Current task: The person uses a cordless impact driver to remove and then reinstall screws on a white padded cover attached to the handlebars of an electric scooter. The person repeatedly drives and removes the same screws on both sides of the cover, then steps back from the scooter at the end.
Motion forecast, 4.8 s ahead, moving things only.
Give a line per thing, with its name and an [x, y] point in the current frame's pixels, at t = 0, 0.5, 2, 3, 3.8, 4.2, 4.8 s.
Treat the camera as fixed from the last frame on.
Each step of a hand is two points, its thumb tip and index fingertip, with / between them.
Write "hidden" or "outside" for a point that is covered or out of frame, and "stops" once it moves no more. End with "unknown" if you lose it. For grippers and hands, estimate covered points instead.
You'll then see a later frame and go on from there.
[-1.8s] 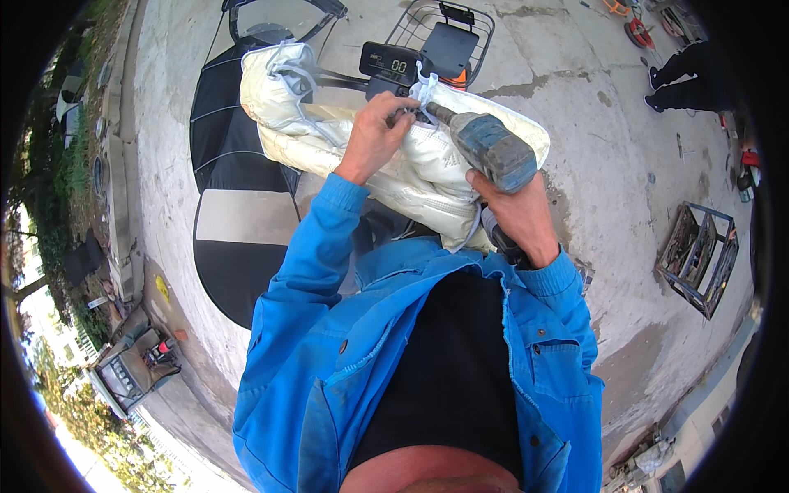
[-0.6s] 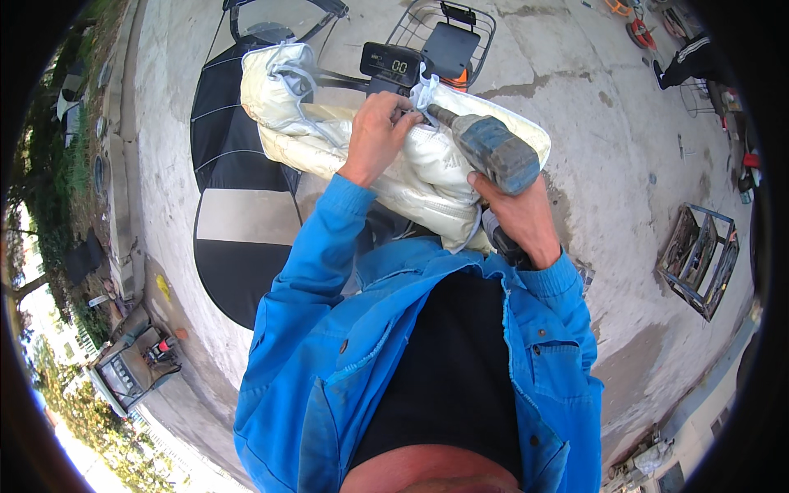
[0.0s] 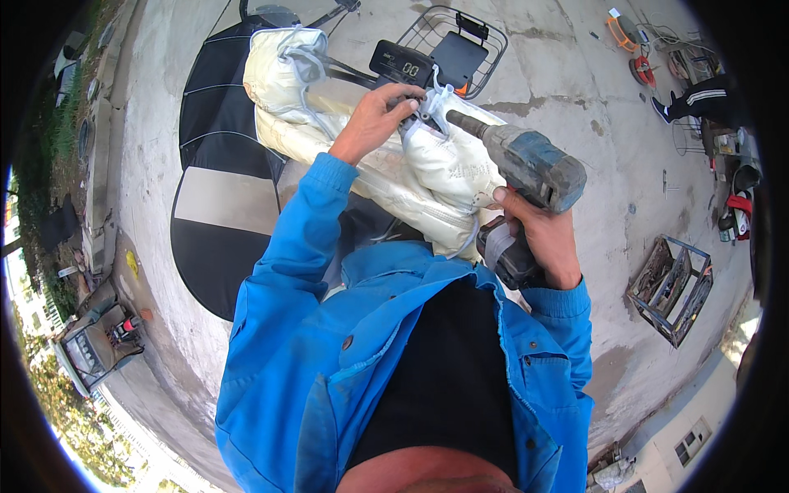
cordless impact driver: [533, 173] [516, 142] [417, 77] [522, 151] [474, 130] stops
metal socket bit: [464, 122] [438, 121] hidden [416, 109] [394, 102] stops
white padded handlebar cover: [392, 170] [392, 170] [392, 170] [356, 159] [340, 147] stops
left hand: [419, 110]/[423, 98] [434, 104]/[432, 100] [401, 125]/[410, 105] [286, 76]/[289, 71] [295, 68]/[299, 62] [290, 51]/[293, 47] [282, 61]/[283, 62]
right hand: [496, 193]/[503, 192] [485, 175]/[496, 168] [469, 118]/[474, 111] [489, 182]/[477, 170] [457, 154]/[445, 156] [455, 152]/[444, 156] [450, 153]/[440, 157]

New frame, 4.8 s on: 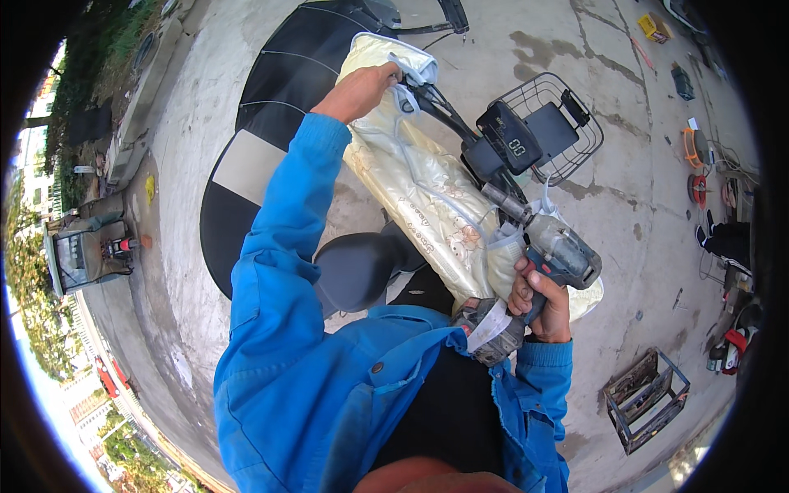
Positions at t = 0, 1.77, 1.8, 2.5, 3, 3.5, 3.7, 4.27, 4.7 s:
metal socket bit: [498, 197] [493, 204] [493, 203] [493, 199] [493, 200] [492, 204] [494, 207] stops
left hand: [393, 80]/[393, 80] [387, 125]/[403, 113] [387, 125]/[402, 112] [391, 75]/[396, 71] [393, 78]/[399, 69] [425, 60]/[426, 53] [436, 62]/[435, 57] [417, 87]/[420, 74] [412, 91]/[418, 76]

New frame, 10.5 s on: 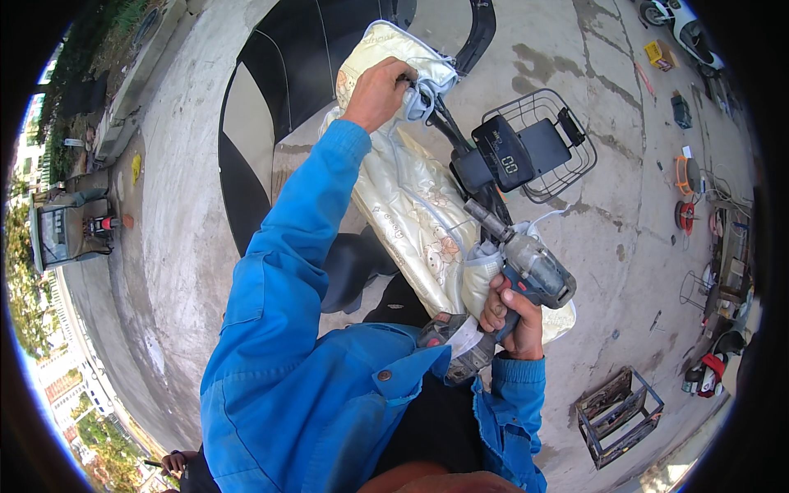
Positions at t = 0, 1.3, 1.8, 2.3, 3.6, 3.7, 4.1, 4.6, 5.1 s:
cordless impact driver: [536, 272] [536, 273] [536, 273] [536, 272] [560, 299] [587, 314] [580, 96] [454, 35] [423, 22]
metal socket bit: [478, 211] [480, 211] [479, 211] [481, 211] [492, 219] [497, 217] [447, 84] [408, 69] [407, 73]
right hand: [508, 291]/[495, 282] [509, 290]/[495, 282] [509, 291]/[496, 282] [509, 292]/[496, 281] [520, 323]/[508, 297] [530, 348]/[524, 306] [536, 153]/[544, 148] [448, 73]/[461, 71] [441, 56]/[449, 47]

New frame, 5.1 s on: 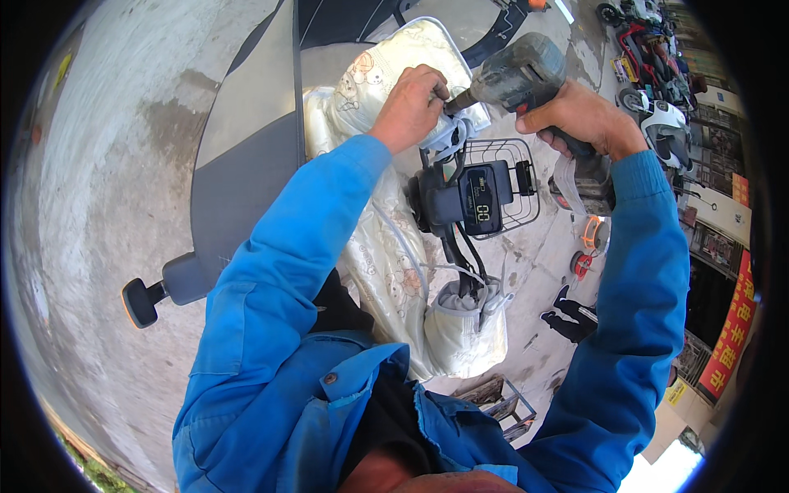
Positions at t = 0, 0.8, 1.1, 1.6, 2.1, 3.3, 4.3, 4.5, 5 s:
cordless impact driver: [520, 76] [502, 68] [492, 69] [522, 68] [602, 210] [520, 390] [518, 393] [519, 386] [514, 392]
metal socket bit: [459, 104] [453, 105] [454, 102] [452, 96] [452, 96] [439, 110] [405, 114] [418, 124] hidden
left hand: [438, 102]/[442, 97] [434, 102]/[442, 97] [433, 102]/[445, 90] [427, 102]/[445, 91] [430, 99]/[437, 89] [437, 122]/[420, 112] [417, 123]/[400, 117] [431, 130]/[420, 122] [463, 138]/[453, 99]
right hand: [520, 124]/[522, 113] [517, 118]/[519, 114] [511, 110]/[516, 107] [533, 86]/[534, 89] [570, 236]/[572, 220] [488, 394]/[493, 379] [490, 397]/[491, 384] [488, 392]/[491, 377] [485, 394]/[487, 381]

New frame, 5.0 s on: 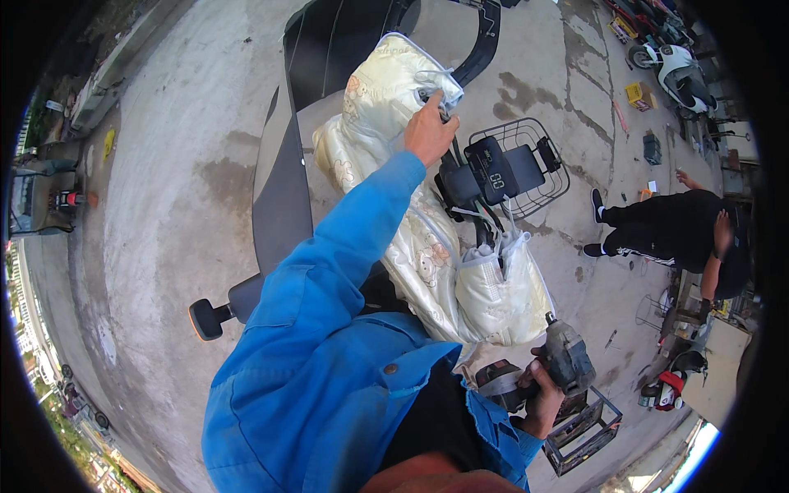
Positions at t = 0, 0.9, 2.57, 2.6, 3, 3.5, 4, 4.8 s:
cordless impact driver: [567, 359] [558, 396] [495, 69] [484, 64] [453, 44] [438, 47] stops
white padded handlebar cover: [413, 228] [413, 222] [399, 211] stops
left hand: [454, 119]/[436, 91] [421, 85]/[422, 79] [427, 96]/[437, 80] [426, 97]/[436, 81] [429, 98]/[437, 84] [429, 103]/[438, 86] [411, 103]/[416, 86] [410, 84]/[410, 82]
right hand: [534, 363]/[537, 350] [528, 397]/[531, 384] [481, 102]/[491, 109] [470, 95]/[478, 99] [450, 77]/[468, 84] [456, 75]/[469, 75] stops

